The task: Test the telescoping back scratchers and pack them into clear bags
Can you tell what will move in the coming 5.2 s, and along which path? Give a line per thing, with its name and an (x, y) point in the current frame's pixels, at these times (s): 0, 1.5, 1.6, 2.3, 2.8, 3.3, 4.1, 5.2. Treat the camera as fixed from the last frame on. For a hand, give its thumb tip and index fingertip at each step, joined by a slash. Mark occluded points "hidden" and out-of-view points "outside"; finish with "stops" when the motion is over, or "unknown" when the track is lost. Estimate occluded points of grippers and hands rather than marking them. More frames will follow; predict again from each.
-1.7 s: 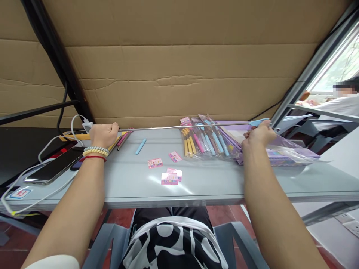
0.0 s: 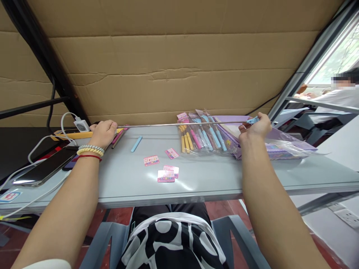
telescoping back scratcher with blue claw: (182, 124) (186, 126) (184, 126) (165, 140) (173, 118) (181, 142) (177, 141) (177, 140)
light blue handle grip: (136, 143) (136, 143) (136, 143) hidden hidden hidden hidden (162, 134)
left hand: (115, 123)/(117, 131) (133, 129)/(133, 132) (138, 130)/(138, 133) (163, 136)/(163, 140) (158, 120)/(157, 126) (162, 130)/(160, 139) (142, 142)/(139, 139) (162, 135)/(160, 138)
right hand: (257, 116)/(258, 117) (254, 115)/(249, 113) (240, 111)/(234, 113) (180, 135)/(178, 134) (196, 100)/(189, 108) (166, 138)/(165, 145) (166, 136)/(167, 144) (168, 135)/(173, 144)

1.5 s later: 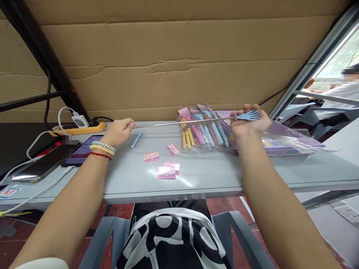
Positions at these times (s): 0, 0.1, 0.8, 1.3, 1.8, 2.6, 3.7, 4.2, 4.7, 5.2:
telescoping back scratcher with blue claw: (188, 122) (185, 121) (166, 136) (174, 112) (182, 138) (178, 137) (178, 136) (179, 135) (181, 133) (189, 129)
light blue handle grip: (136, 140) (136, 140) hidden hidden hidden hidden (162, 129) (160, 131) (160, 129) (161, 128)
left hand: (133, 124)/(133, 128) (138, 125)/(138, 129) (163, 132)/(163, 136) (158, 115)/(158, 122) (163, 125)/(160, 135) (142, 138)/(139, 135) (163, 131)/(161, 134) (166, 129)/(160, 138) (163, 130)/(162, 132) (162, 130)/(163, 131)
right hand: (260, 110)/(254, 107) (245, 106)/(238, 107) (181, 130)/(180, 129) (198, 93)/(191, 102) (166, 134)/(165, 141) (167, 131)/(168, 140) (168, 130)/(174, 140) (167, 129)/(173, 140) (171, 124)/(172, 135) (181, 118)/(175, 129)

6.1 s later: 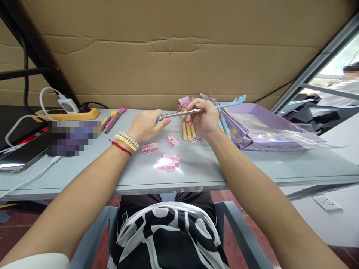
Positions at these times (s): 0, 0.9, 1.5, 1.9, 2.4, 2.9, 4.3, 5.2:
telescoping back scratcher with blue claw: (201, 110) (201, 111) (201, 111) (200, 112) (199, 112) (188, 113) (196, 114) (195, 116)
light blue handle grip: (159, 119) (160, 124) (161, 123) (162, 124) (161, 122) (150, 115) (159, 117) (162, 120)
left hand: (168, 119)/(161, 122) (170, 124)/(162, 128) (168, 123)/(163, 125) (168, 124)/(162, 127) (165, 123)/(161, 126) (145, 118)/(144, 120) (156, 121)/(147, 126) (169, 119)/(149, 125)
right hand: (197, 95)/(190, 109) (195, 101)/(191, 111) (195, 102)/(191, 112) (195, 102)/(190, 112) (192, 104)/(188, 113) (186, 111)/(181, 112) (193, 110)/(186, 114) (188, 113)/(181, 117)

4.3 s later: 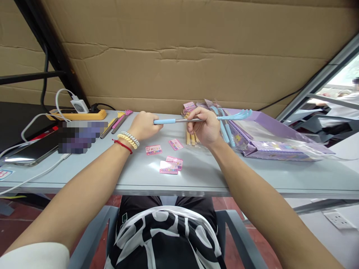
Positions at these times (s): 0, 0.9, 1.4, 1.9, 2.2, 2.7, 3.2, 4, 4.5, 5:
telescoping back scratcher with blue claw: (201, 120) (200, 121) (198, 122) (170, 115) (167, 121) (169, 118) (169, 122) (163, 129) (169, 125) (167, 128)
light blue handle grip: (164, 121) (167, 123) (166, 125) (148, 116) (145, 117) (147, 118) (150, 120) (147, 123) (153, 120) (151, 124)
left hand: (161, 124)/(152, 129) (174, 123)/(154, 128) (172, 124)/(154, 130) (145, 109)/(137, 120) (139, 108)/(135, 115) (143, 111)/(135, 119) (143, 115)/(135, 119) (142, 114)/(137, 118) (145, 112)/(140, 117) (145, 116)/(141, 121)
right hand: (198, 115)/(191, 119) (193, 118)/(186, 121) (189, 120)/(182, 123) (196, 108)/(187, 112) (185, 114)/(178, 121) (184, 120)/(183, 118) (178, 123)/(174, 123) (167, 140)/(167, 143) (173, 131)/(173, 138) (170, 134)/(170, 141)

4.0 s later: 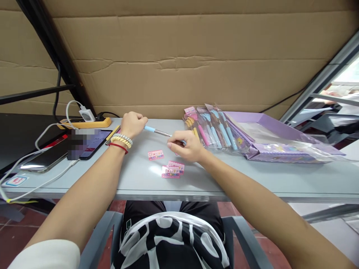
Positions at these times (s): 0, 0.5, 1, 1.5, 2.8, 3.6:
telescoping back scratcher with blue claw: (164, 134) (170, 130) (168, 133) (171, 133) (181, 129) (179, 132)
light blue handle grip: (149, 129) (154, 126) (154, 130) (156, 129) (167, 131) (166, 135)
left hand: (144, 120)/(139, 125) (147, 119)/(142, 123) (148, 123)/(143, 127) (148, 123)/(145, 127) (173, 134)/(160, 139) (169, 136)/(161, 142)
right hand: (169, 145)/(169, 148) (174, 136)/(174, 142) (171, 139)/(172, 146) (173, 140)/(171, 143) (188, 127)/(189, 131) (186, 130)/(186, 133)

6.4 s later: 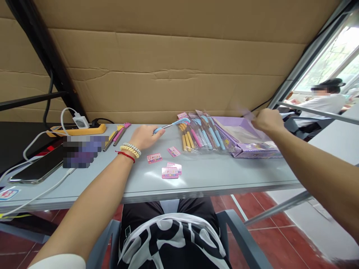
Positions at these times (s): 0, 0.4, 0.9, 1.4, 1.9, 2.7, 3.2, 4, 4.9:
telescoping back scratcher with blue claw: (171, 125) (164, 113) (171, 119) (184, 130) (191, 122) (193, 113) (177, 125) (174, 128) (170, 134)
light blue handle grip: (158, 130) (153, 124) (159, 128) (170, 135) (173, 130) (195, 136) (185, 134) (182, 136) (178, 139)
clear plastic bag: hidden (212, 129) (176, 149) (173, 150) (173, 150) (169, 150) stops
left hand: (163, 130)/(156, 138) (159, 123)/(153, 132) (164, 126)/(157, 135) (175, 135)/(172, 140) (173, 132)/(165, 140) (167, 147)/(169, 142) (165, 150)/(170, 144) (166, 151)/(169, 146) (170, 155)/(172, 147)

